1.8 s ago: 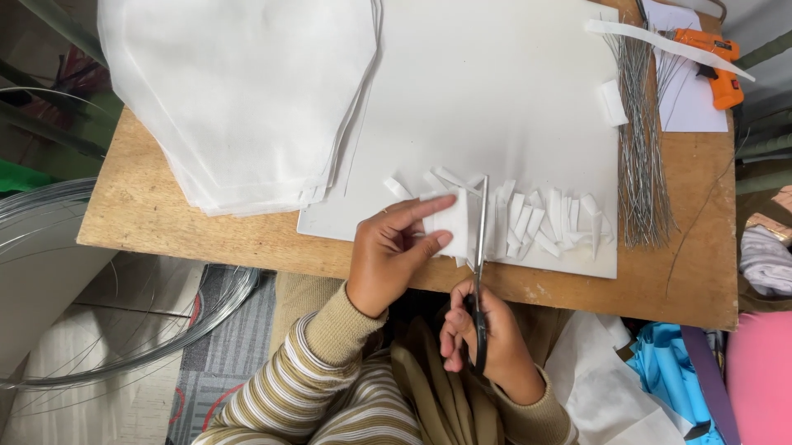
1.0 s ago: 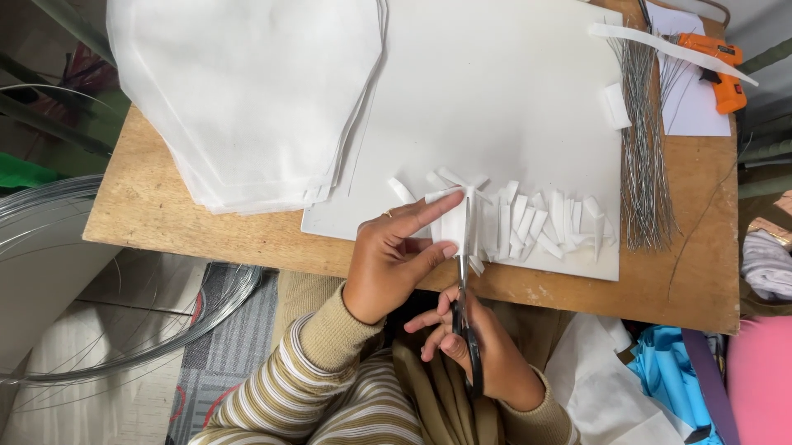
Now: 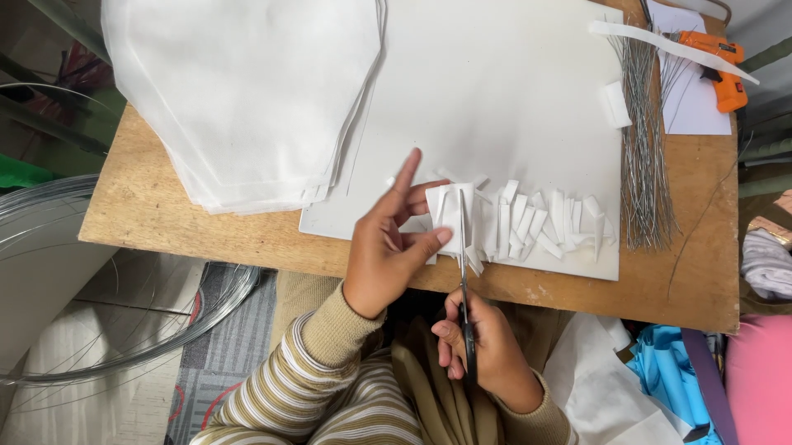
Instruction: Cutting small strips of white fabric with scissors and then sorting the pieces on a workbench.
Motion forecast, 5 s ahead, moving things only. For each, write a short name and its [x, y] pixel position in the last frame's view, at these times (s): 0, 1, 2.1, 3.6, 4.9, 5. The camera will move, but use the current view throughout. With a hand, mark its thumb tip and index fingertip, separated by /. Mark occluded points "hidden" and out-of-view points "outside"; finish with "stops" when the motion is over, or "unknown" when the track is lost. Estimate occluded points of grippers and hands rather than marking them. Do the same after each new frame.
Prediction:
black-handled scissors: [464, 279] [470, 279] [450, 286] [490, 275] [607, 294] [613, 293]
folded white fabric piece: [448, 216] [441, 220] [436, 215] [415, 212] [415, 223] [415, 224]
left hand: [450, 234]/[413, 152] [440, 218]/[424, 178] [441, 213]/[417, 181] [416, 207]/[425, 184] [428, 211]/[426, 211] [395, 222]/[422, 214]
right hand: [436, 322]/[454, 325] [444, 317]/[449, 314] [429, 326]/[437, 318] [472, 327]/[464, 310] [577, 331]/[558, 304] [582, 330]/[563, 302]

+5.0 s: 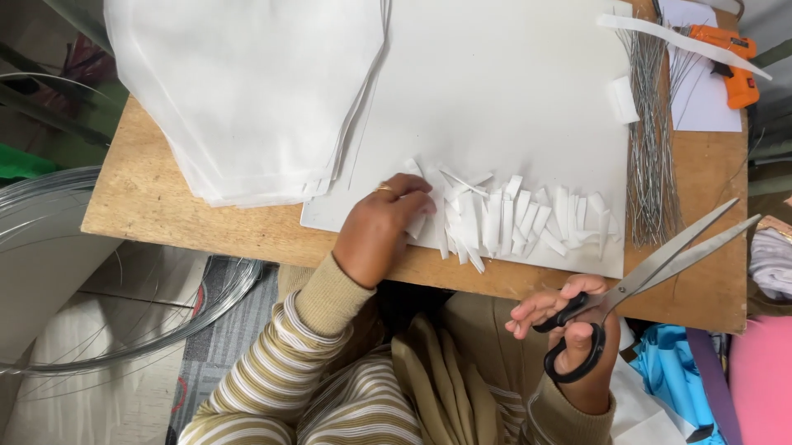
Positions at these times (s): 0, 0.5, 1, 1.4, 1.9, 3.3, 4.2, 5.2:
black-handled scissors: [619, 292] [671, 287] [725, 269] [728, 240] [730, 234] [712, 240] stops
folded white fabric piece: [418, 220] [400, 199] [409, 202] [410, 199] [411, 202] [437, 219] [458, 266] [408, 323]
left hand: [398, 218]/[426, 210] [404, 199]/[402, 176] [410, 204]/[409, 166] [411, 203]/[412, 169] [413, 204]/[414, 174] [462, 220]/[455, 162] [403, 235]/[431, 208] [395, 292]/[420, 307]
right hand: [586, 329]/[567, 300] [616, 304]/[648, 287] [697, 297]/[705, 322] [733, 269]/[730, 261] [738, 255]/[735, 241] [551, 192]/[550, 185] [518, 303]/[525, 291] [422, 379]/[410, 365]

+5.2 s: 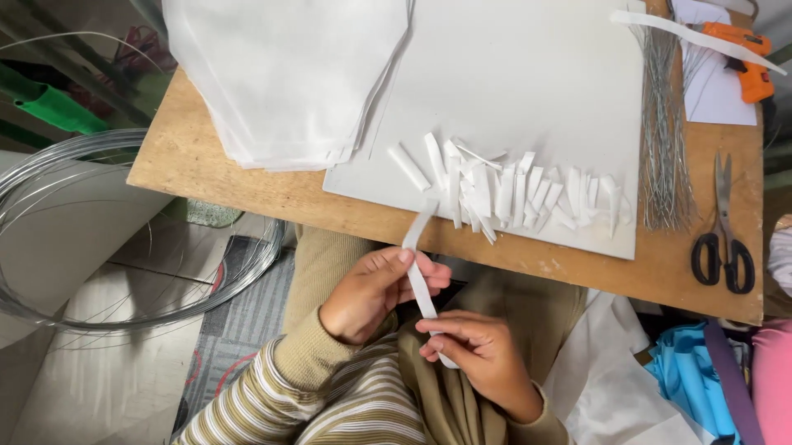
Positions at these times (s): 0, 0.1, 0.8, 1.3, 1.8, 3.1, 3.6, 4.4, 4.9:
folded white fabric piece: [420, 284] [414, 285] [335, 219] [372, 213] [430, 265] [416, 259] [343, 234] [429, 281] [436, 276]
white fabric strip: [408, 167] [408, 167] [412, 166] [431, 200] [452, 222] [425, 263] [396, 222] [436, 268] [444, 269]
left hand: [408, 252]/[432, 269] [404, 244]/[421, 264] [322, 177]/[342, 170] [416, 236]/[398, 218] [442, 252]/[439, 246] [430, 255]/[438, 240] [356, 175]/[358, 152] [441, 252]/[440, 256] [450, 249]/[443, 261]
right hand: [432, 339]/[420, 327] [425, 343]/[415, 330] [424, 188]/[427, 177] [432, 209]/[433, 206] [452, 235]/[454, 241] [423, 269]/[421, 256] [442, 295]/[433, 297] [442, 306]/[433, 273] [444, 294]/[451, 276]

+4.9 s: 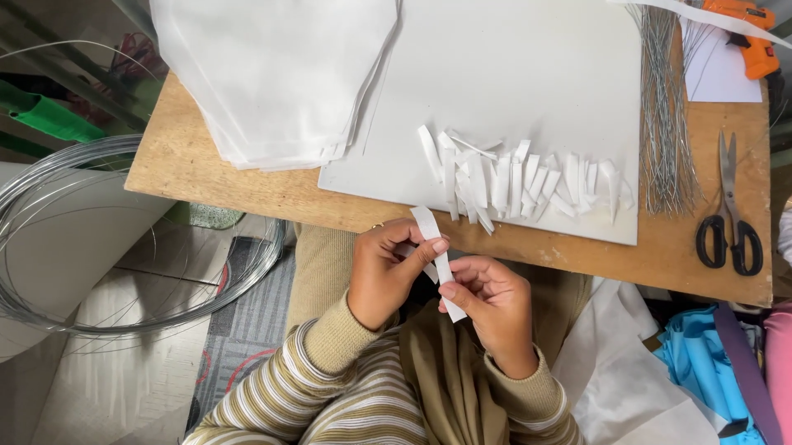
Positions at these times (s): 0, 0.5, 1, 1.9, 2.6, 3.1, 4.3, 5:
folded white fabric piece: [432, 269] [405, 245] [432, 276] [447, 232] [447, 237] [437, 214] [348, 178] [404, 206]
white fabric strip: [441, 262] [411, 227] [507, 266] [461, 254] [458, 237] [448, 214] [372, 238] [412, 203]
white fabric strip: [429, 152] [429, 152] [429, 152] [429, 152] [429, 152] [429, 152] [425, 180] [451, 232]
left hand: [445, 242]/[437, 254] [416, 205]/[405, 230] [459, 304]/[462, 250] [445, 238]/[480, 241] [458, 240]/[490, 241] [444, 214]/[481, 238] [360, 179]/[384, 192] [452, 210]/[448, 228]
right hand: [442, 287]/[448, 269] [446, 313]/[438, 317] [518, 251]/[510, 233] [451, 257]/[451, 257] [459, 252]/[458, 260] [424, 289]/[426, 285] [415, 158]/[417, 156] [448, 244]/[463, 228]

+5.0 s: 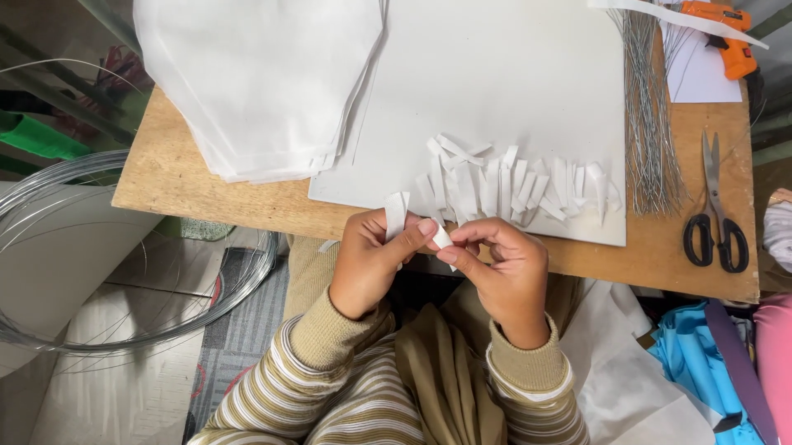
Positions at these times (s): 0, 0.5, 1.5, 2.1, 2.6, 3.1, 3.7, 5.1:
folded white fabric piece: [395, 216] [406, 221] [413, 180] [441, 175] [438, 174] [451, 198] [429, 184] [461, 181]
white fabric strip: [402, 213] [412, 219] [416, 177] [446, 174] [443, 173] [458, 194] [434, 181] [475, 183]
white fabric strip: [442, 240] [439, 243] [457, 217] [495, 218] [497, 219] [496, 200] [482, 196] [484, 172]
left hand: [442, 218]/[438, 237] [435, 225]/[435, 242] [462, 193]/[455, 189] [495, 197]/[493, 192] [489, 205]/[489, 192] [497, 228]/[498, 174] [488, 197]/[474, 136] [480, 179]/[511, 181]
right hand: [439, 252]/[454, 235] [442, 247]/[442, 243] [487, 249]/[502, 228] [500, 202]/[513, 195] [498, 199]/[509, 194] [515, 185]/[520, 186] [488, 208]/[491, 199] [494, 201]/[521, 207]

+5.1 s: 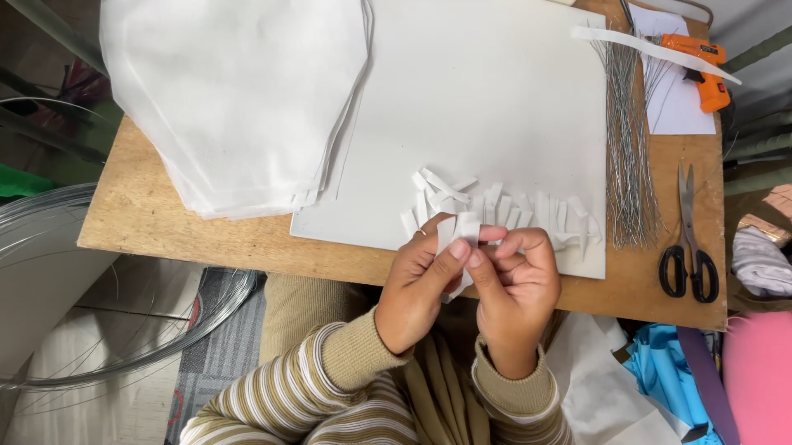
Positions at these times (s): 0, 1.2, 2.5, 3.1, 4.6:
folded white fabric piece: [447, 237] [442, 250] [443, 271] [457, 270] [447, 267]
white fabric strip: [460, 235] [453, 249] [448, 268] [462, 268] [452, 265]
white fabric strip: [470, 230] [462, 246] [452, 262] [468, 261] [457, 261]
left hand: [466, 239]/[496, 238] [457, 267]/[469, 296] [468, 286]/[453, 310] [462, 273]/[484, 271] [444, 265]/[457, 295]
right hand: [479, 249]/[506, 257] [472, 245]/[477, 245] [462, 256]/[460, 254] [480, 242]/[479, 241] [457, 254]/[470, 250]

